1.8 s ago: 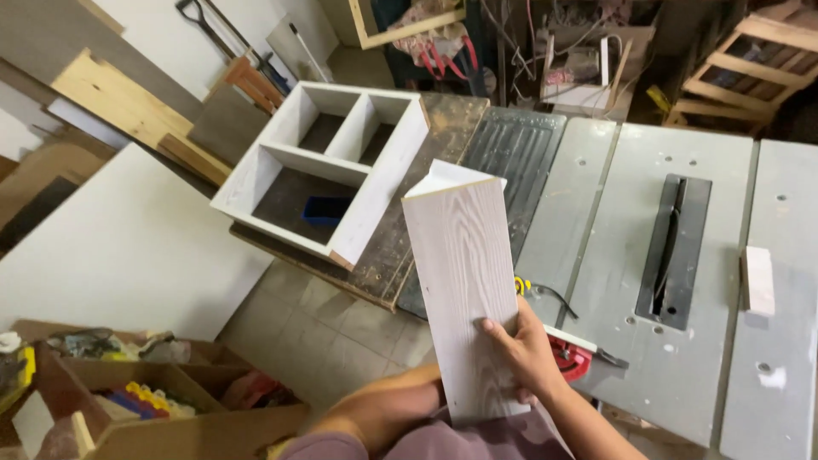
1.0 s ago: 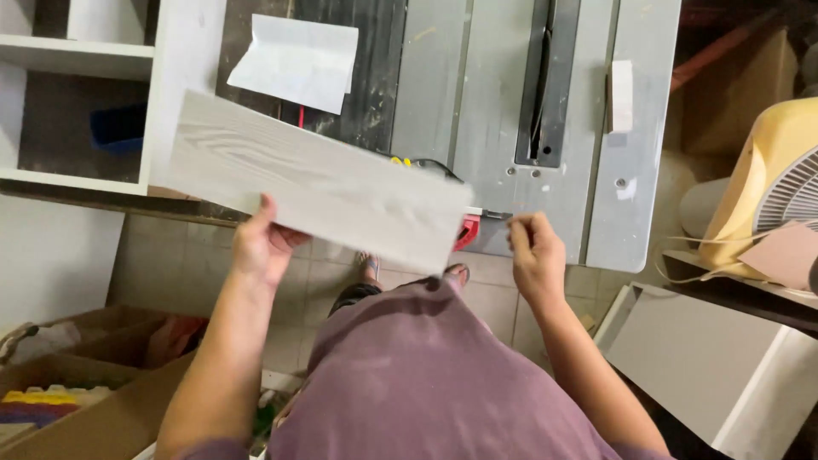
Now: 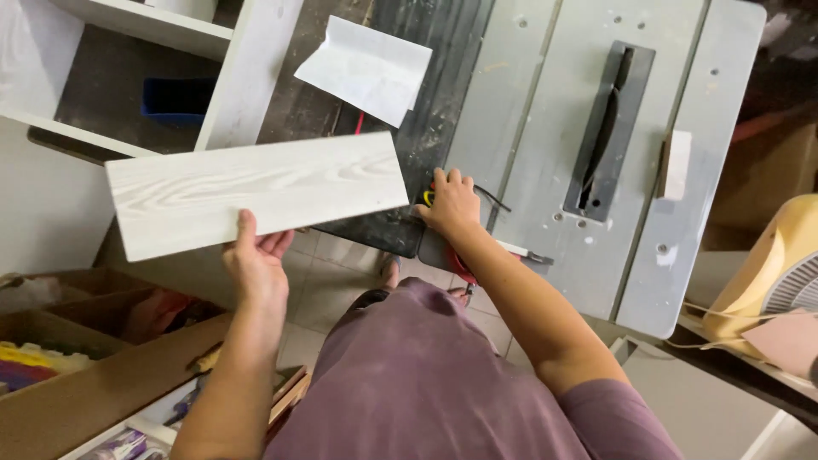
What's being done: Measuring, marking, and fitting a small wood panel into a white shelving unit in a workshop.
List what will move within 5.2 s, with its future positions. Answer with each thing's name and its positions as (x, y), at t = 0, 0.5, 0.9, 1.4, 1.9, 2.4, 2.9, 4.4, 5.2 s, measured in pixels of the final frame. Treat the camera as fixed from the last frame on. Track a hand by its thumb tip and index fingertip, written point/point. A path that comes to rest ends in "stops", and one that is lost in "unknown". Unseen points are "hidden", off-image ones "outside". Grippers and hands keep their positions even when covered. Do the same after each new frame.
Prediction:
light wood-grain panel: (259, 194) (386, 173) (426, 184) stops
yellow and black tape measure: (431, 195) (478, 229) (452, 237) (396, 235) (368, 226) (359, 216) (400, 212) (534, 199) (530, 192)
red pencil: (359, 123) (359, 123) (359, 123) (357, 120) (355, 118) (327, 154) (330, 156) (315, 160) (340, 177)
left hand: (237, 210)/(245, 223) (364, 184)/(368, 198) (399, 195)/(406, 219) (390, 124)/(381, 122) (353, 101)/(354, 101) (358, 182)/(356, 187) (353, 183)/(355, 184) (349, 140)/(344, 144) (359, 132)/(373, 152)
right hand: (418, 210)/(438, 178) (483, 242)/(480, 235) (452, 254)/(456, 249) (391, 272)/(409, 240) (365, 262)/(386, 239) (360, 253)/(379, 222) (403, 227)/(416, 211) (523, 201)/(540, 213) (521, 194)/(528, 206)

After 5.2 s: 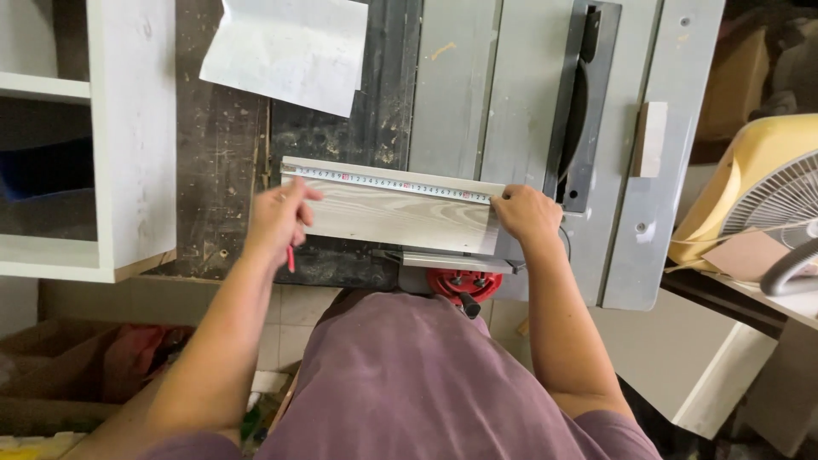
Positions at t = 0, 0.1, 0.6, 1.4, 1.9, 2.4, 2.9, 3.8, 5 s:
yellow and black tape measure: (504, 199) (502, 197) (504, 194) (503, 194) (504, 195) (504, 196) (503, 197) (503, 199) (472, 216)
red pencil: (290, 249) (293, 255) (348, 279) (402, 178) (399, 193) (400, 196) (397, 198) (399, 200) (359, 214)
left hand: (298, 177)/(320, 194) (308, 191)/(327, 205) (323, 231)/(357, 272) (411, 187)/(415, 182) (412, 195)/(412, 195) (411, 194)/(410, 196) (413, 189)/(410, 192) (412, 190)/(410, 196) (377, 201)/(378, 203)
right hand: (492, 198)/(501, 203) (493, 197)/(502, 202) (499, 196)/(501, 197) (497, 194)/(504, 199) (497, 193)/(506, 200) (498, 196)/(506, 204) (496, 196)/(505, 203) (498, 198)/(508, 208) (464, 219)/(473, 231)

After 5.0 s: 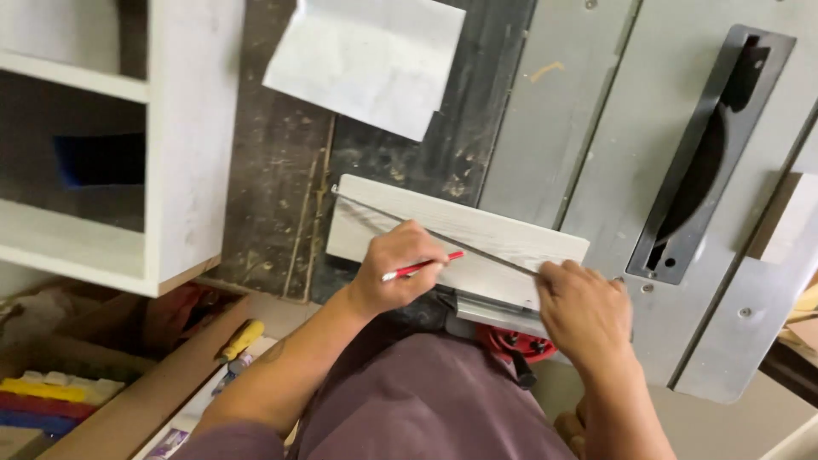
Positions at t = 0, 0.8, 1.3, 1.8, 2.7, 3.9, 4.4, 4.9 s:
light wood-grain panel: (456, 245) (456, 245) (449, 246) (518, 272) (577, 295) (608, 303) (626, 315) (608, 316)
yellow and black tape measure: (547, 279) (370, 227) (273, 199) stops
red pencil: (422, 266) (260, 176) (252, 169) stops
left hand: (447, 263)/(448, 264) (244, 206)/(238, 190) (373, 274)/(415, 206) (431, 292)/(495, 241) (477, 329)/(490, 244) (491, 344)/(535, 270) (507, 354)/(528, 261) (514, 361)/(576, 281)
right hand: (537, 281)/(543, 292) (264, 195)/(297, 171) (466, 369)/(464, 364) (508, 372)/(534, 360) (756, 283)/(802, 292) (524, 391)/(554, 377) (515, 371)/(535, 354) (521, 372)/(548, 362)

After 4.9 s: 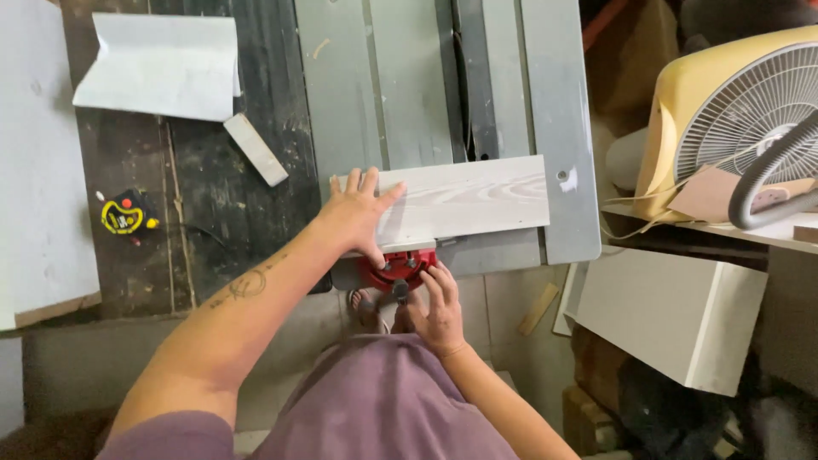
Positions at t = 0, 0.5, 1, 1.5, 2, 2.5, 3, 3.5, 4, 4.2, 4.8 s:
light wood-grain panel: (440, 203) (443, 193) (440, 182) (443, 178) (444, 177) (444, 178) (444, 176) (445, 174) (439, 164) (437, 159) (434, 143)
red miter gauge: (399, 267) (396, 257) (394, 249) (394, 248) (392, 253) (391, 252) (393, 247) (396, 244) (397, 234) (399, 231) (399, 221)
left hand: (380, 273)/(403, 186) (375, 262)/(402, 181) (373, 247)/(400, 168) (373, 243)/(403, 166) (371, 244)/(404, 167) (371, 244)/(402, 167) (395, 242)/(411, 172) (397, 238)/(414, 168) (395, 227)/(411, 157) (396, 223)/(410, 154) (395, 209)/(408, 140)
right hand: (412, 295)/(422, 270) (404, 277)/(410, 264) (416, 278)/(416, 281) (407, 277)/(410, 276) (403, 280)/(404, 278) (405, 277)/(403, 281) (390, 280)/(407, 249) (395, 275)/(408, 243) (391, 262)/(406, 233) (387, 260)/(404, 229) (389, 246)/(407, 217)

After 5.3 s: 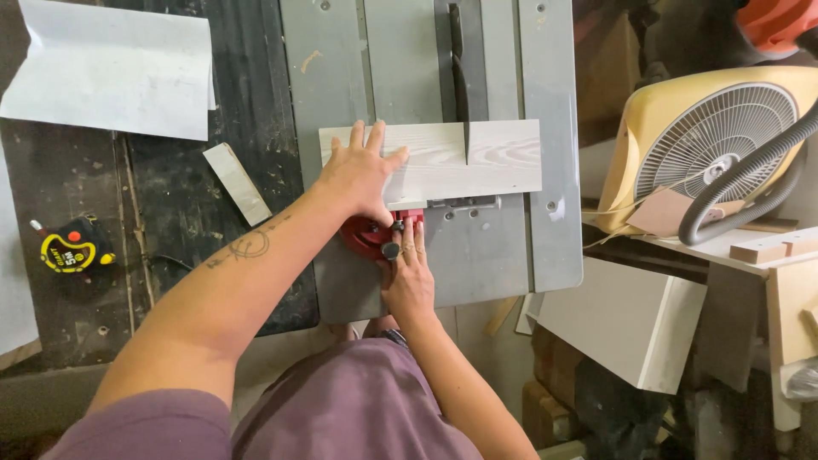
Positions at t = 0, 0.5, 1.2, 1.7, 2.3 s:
light wood-grain panel: (429, 161) (429, 142) (390, 121) (379, 145) (367, 165)
red miter gauge: (383, 230) (381, 214) (377, 195) (380, 215) (381, 228)
square wood-grain offcut: hidden hidden (503, 123) (503, 123) (540, 167)
left hand: (388, 226)/(403, 156) (386, 205)/(401, 135) (388, 187)/(406, 107) (382, 209)/(387, 135) (339, 189)/(320, 127)
right hand: (379, 262)/(396, 231) (378, 246)/(393, 213) (381, 224)/(393, 194) (532, 193)/(554, 118) (537, 220)/(566, 142)

